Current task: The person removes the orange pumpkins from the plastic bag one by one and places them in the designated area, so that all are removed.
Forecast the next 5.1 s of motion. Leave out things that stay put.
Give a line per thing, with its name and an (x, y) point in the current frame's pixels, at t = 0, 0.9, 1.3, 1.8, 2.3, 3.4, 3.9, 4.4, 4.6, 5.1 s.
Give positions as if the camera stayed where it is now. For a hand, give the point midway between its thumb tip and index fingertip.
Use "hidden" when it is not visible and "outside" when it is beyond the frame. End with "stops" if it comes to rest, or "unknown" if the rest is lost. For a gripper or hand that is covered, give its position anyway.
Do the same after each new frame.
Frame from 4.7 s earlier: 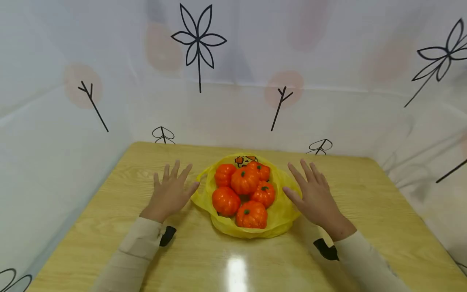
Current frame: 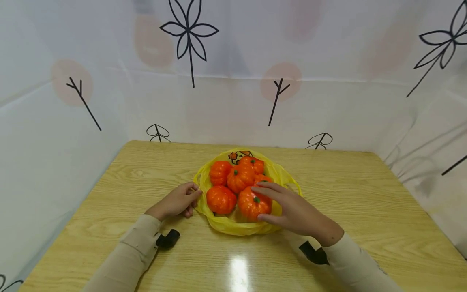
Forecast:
small orange pumpkin: (255, 204) (265, 186) (274, 178) (283, 172) (293, 167) (309, 169) (313, 173) stops
right hand: (261, 205) (273, 188) (281, 180) (292, 173) (301, 169) (316, 168) (320, 171) stops

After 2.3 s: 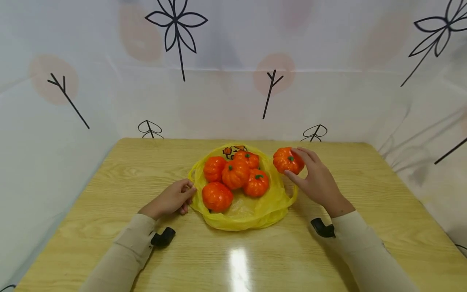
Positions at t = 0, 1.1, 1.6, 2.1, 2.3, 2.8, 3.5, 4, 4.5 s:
small orange pumpkin: (288, 161) (304, 163) (309, 167) (309, 168) (309, 168) (308, 168) (312, 169) stops
right hand: (296, 163) (311, 161) (316, 164) (315, 165) (315, 165) (315, 165) (301, 158) (266, 172) (262, 180)

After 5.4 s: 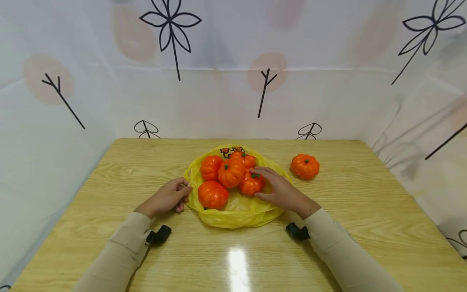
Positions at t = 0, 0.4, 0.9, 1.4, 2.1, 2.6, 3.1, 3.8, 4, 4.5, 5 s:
small orange pumpkin: (305, 167) (305, 167) (305, 167) (305, 167) (305, 167) (305, 167) (305, 167) (305, 167) (311, 161) stops
small orange pumpkin: (252, 182) (252, 183) (253, 184) (255, 183) (259, 177) (268, 166) (277, 162) (283, 162) (284, 162) (288, 163) (288, 164)
left hand: (198, 190) (198, 190) (198, 190) (197, 190) (198, 190) (198, 190) (197, 190) (191, 191) (187, 192) stops
right hand: (259, 183) (259, 183) (259, 185) (262, 185) (268, 178) (276, 168) (285, 163) (291, 163) (292, 163) (297, 164) (297, 166)

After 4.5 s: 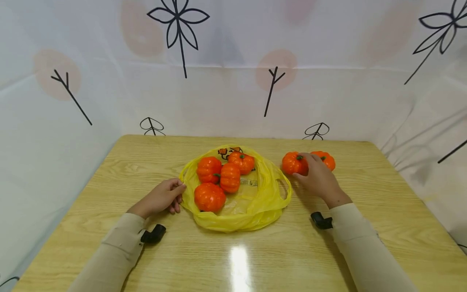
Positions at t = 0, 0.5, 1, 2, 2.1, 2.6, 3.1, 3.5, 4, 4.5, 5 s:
right hand: (303, 165) (304, 167) (303, 164) (288, 164) (284, 166) (266, 170) (254, 173) (248, 177) (242, 177) (235, 177) (233, 183)

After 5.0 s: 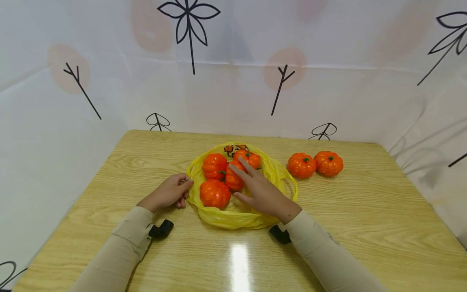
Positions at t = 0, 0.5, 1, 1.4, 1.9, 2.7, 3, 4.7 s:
small orange pumpkin: (235, 176) (237, 176) (240, 177) (243, 178) (245, 177) (246, 179) (248, 178) (276, 169)
right hand: (238, 181) (241, 181) (246, 180) (249, 180) (251, 176) (250, 181) (252, 180) (284, 169)

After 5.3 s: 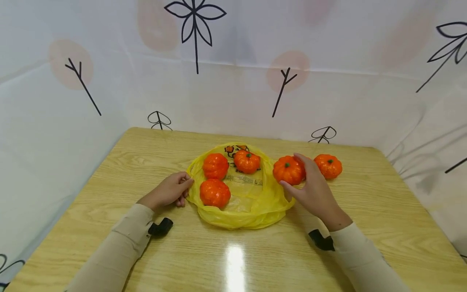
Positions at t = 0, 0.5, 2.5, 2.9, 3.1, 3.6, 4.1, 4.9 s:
small orange pumpkin: (289, 170) (298, 171) (312, 180) stops
right hand: (294, 169) (304, 170) (318, 176) stops

